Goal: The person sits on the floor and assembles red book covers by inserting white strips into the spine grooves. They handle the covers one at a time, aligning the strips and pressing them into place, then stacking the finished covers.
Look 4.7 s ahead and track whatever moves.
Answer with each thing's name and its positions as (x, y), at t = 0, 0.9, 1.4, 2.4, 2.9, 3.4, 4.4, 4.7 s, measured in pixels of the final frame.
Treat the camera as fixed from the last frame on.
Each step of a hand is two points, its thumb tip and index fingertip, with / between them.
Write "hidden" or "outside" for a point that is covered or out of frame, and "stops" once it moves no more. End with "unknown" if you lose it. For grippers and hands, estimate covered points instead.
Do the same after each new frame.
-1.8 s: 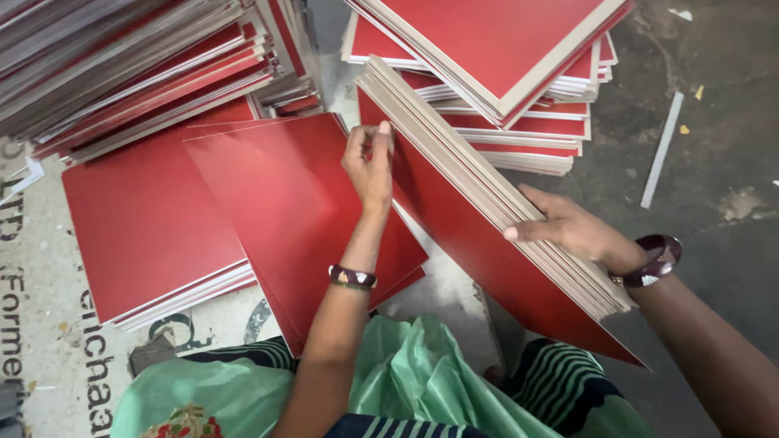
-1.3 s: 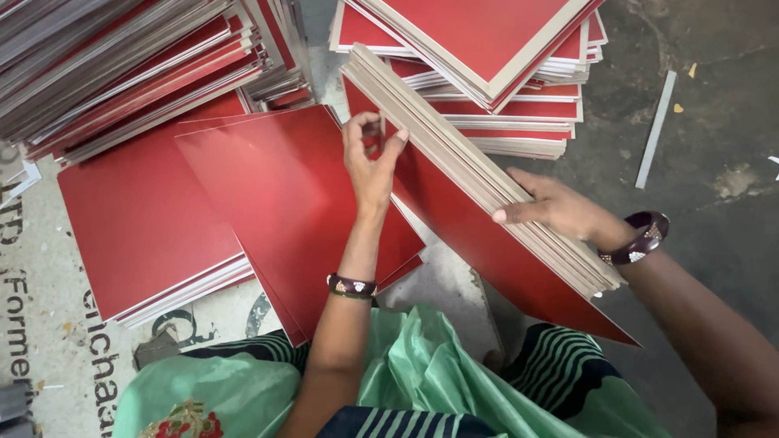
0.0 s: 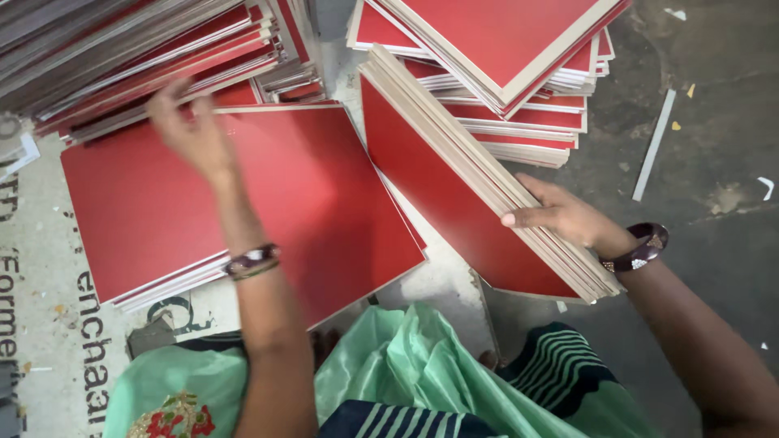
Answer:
bundle of red cover boards: (481, 183) (510, 177) (500, 177) (486, 173) (468, 185) (468, 189) (457, 187) (456, 190)
red cover board: hidden (461, 221) (400, 249) (405, 235) (435, 222) (445, 223) (440, 227) (438, 224)
left hand: (202, 87)/(190, 78) (367, 101)/(357, 93) (313, 135)/(308, 126) (312, 120)/(311, 109) (346, 93)/(339, 87) (355, 93)/(347, 91) (343, 107)/(338, 101) (338, 112)/(330, 107)
right hand: (505, 218)/(495, 185) (539, 225)/(533, 194) (550, 203)/(544, 175) (519, 207)/(508, 154) (462, 224)/(444, 188) (462, 211)/(441, 183) (437, 212)/(434, 196) (439, 208)/(436, 195)

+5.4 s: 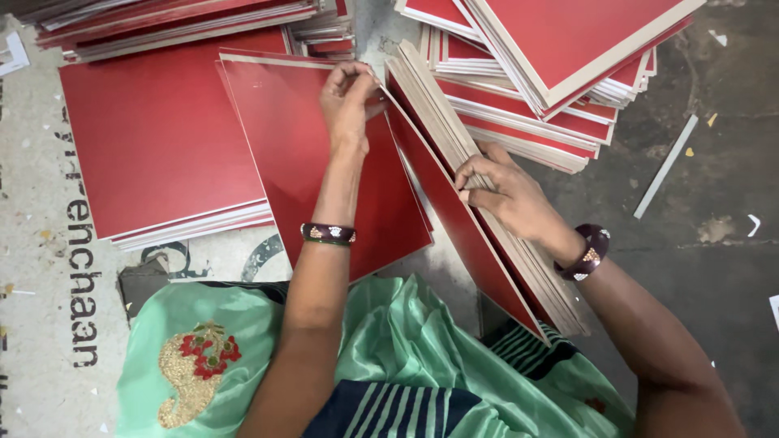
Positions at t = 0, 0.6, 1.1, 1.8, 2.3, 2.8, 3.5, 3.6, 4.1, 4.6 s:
red cover board: (456, 219) (461, 220) (459, 223) (454, 221) (452, 220) (452, 221) (458, 222) (457, 221) (431, 228) (334, 202)
left hand: (370, 75)/(365, 70) (390, 89)/(377, 65) (386, 89)/(371, 72) (370, 69)/(368, 70) (365, 67)/(363, 68) (363, 68)/(362, 72) (367, 75)/(377, 80) (372, 72)/(379, 79) (378, 91)/(373, 88) (257, 143)/(257, 144)
right hand: (463, 199)/(462, 187) (463, 200)/(462, 185) (458, 203)/(456, 189) (459, 205)/(456, 189) (458, 206)/(454, 188) (457, 206)/(453, 190) (463, 206)/(458, 188) (461, 204)/(460, 187) (465, 201)/(466, 178) (491, 170)/(493, 149)

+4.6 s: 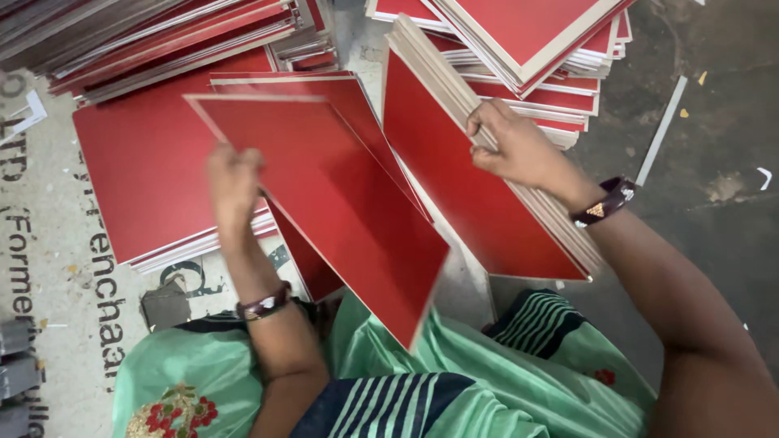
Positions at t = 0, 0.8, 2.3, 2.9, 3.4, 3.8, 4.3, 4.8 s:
bundle of red cover boards: (481, 164) (490, 155) (467, 181) (490, 166) (491, 162) (491, 161) (484, 168) (471, 182)
red cover board: (335, 207) (322, 172) hidden hidden hidden hidden hidden hidden
red cover board: hidden (470, 204) (320, 153) (320, 153) (320, 153) (320, 153) hidden hidden
red cover board: hidden hidden (459, 189) (454, 201) (438, 206) (390, 216) (350, 173) (350, 173)
left hand: (255, 158)/(255, 159) (440, 129)/(414, 123) (415, 158)/(404, 157) (415, 162)/(408, 171) (403, 171)/(388, 157) (333, 164)/(328, 165) (368, 155)/(350, 130) (423, 168)/(414, 161)
right hand: (477, 153)/(476, 131) (456, 170)/(463, 135) (437, 177)/(422, 139) (467, 160)/(446, 125) (476, 149)/(457, 122) (475, 146)/(456, 121) (464, 154)/(443, 124) (448, 174)/(425, 133)

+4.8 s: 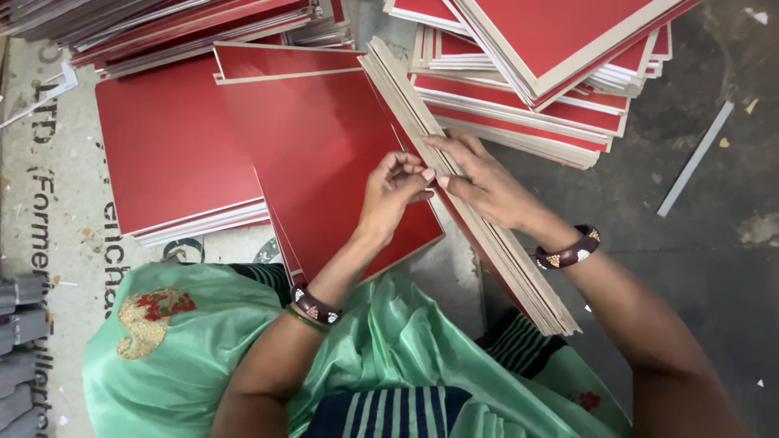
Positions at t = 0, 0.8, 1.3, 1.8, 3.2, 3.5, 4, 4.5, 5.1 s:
bundle of red cover boards: (469, 195) (499, 179) (494, 179) (471, 197) (498, 179) (503, 174) (475, 194) (475, 193) (494, 179)
red cover board: (453, 209) (414, 226) (337, 186) (334, 184) (334, 184) hidden hidden hidden hidden
red cover board: hidden hidden hidden (451, 204) (345, 200) (329, 158) stops
red cover board: hidden hidden hidden hidden hidden hidden (452, 203) (451, 200) (400, 231)
left hand: (425, 174)/(417, 165) (376, 194)/(367, 176) (275, 143)/(254, 109) (427, 168)/(421, 163) (312, 171)/(302, 151) (282, 133)/(235, 100) (419, 174)/(416, 162) (426, 171)/(415, 162) (366, 200)/(335, 171)
right hand: (446, 184)/(426, 139) (477, 158)/(464, 116) (471, 160)/(458, 117) (442, 185)/(428, 145) (476, 158)/(465, 116) (484, 152)/(471, 109) (444, 179)/(430, 138) (448, 183)/(433, 139) (476, 159)/(462, 116)

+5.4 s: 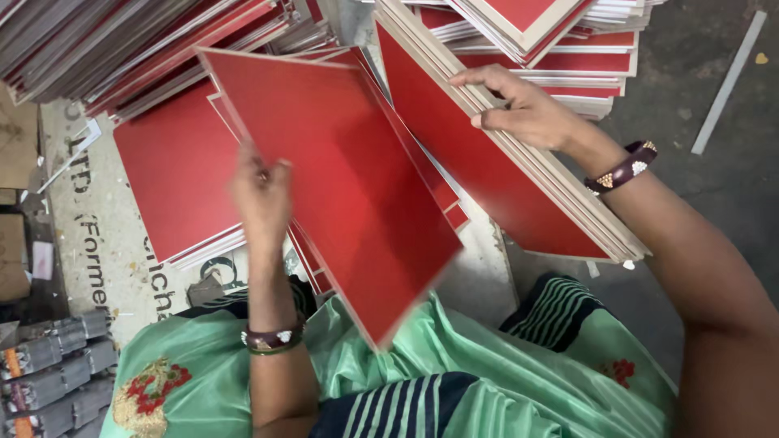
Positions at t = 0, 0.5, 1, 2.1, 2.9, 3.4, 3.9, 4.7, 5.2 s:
bundle of red cover boards: (499, 146) (488, 151) (474, 164) (502, 146) (487, 154) (489, 155) (485, 160) (499, 148) (490, 150)
red cover board: (338, 189) (329, 153) (329, 153) hidden hidden hidden hidden hidden hidden
red cover board: hidden hidden (455, 174) (334, 168) (343, 165) (343, 165) (343, 165) hidden hidden
red cover board: hidden hidden hidden hidden (479, 171) (479, 170) (474, 173) (368, 212) (326, 165)
left hand: (282, 166)/(251, 133) (416, 150)/(413, 142) (418, 144)/(411, 148) (257, 146)/(210, 117) (427, 128)/(421, 125) (430, 132)/(424, 124) (424, 133)/(409, 125) (311, 169)/(289, 115) (404, 128)/(395, 116)
right hand: (480, 123)/(455, 82) (465, 139)/(439, 98) (450, 156)/(418, 113) (479, 126)/(452, 87) (453, 144)/(427, 100) (453, 143)/(429, 101) (446, 149)/(425, 106) (470, 125)/(446, 86) (454, 143)/(435, 95)

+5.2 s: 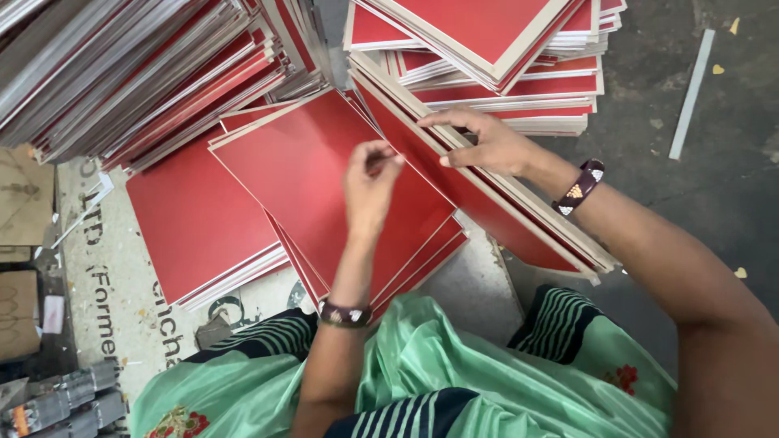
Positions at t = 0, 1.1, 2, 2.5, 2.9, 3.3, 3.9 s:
red cover board: hidden (420, 231) (314, 206) (338, 199) (338, 199) (338, 199) hidden
red cover board: hidden hidden hidden hidden (461, 186) (460, 188) (380, 246)
left hand: (396, 157)/(387, 148) (361, 209)/(322, 170) (260, 205)/(272, 194) (398, 157)/(393, 147) (414, 142)/(407, 139) (407, 143)/(399, 144) (311, 194)/(298, 164)
right hand: (443, 166)/(422, 125) (451, 155)/(430, 119) (456, 144)/(433, 110) (441, 159)/(422, 119) (434, 165)/(416, 122) (434, 159)/(415, 122) (440, 153)/(420, 119)

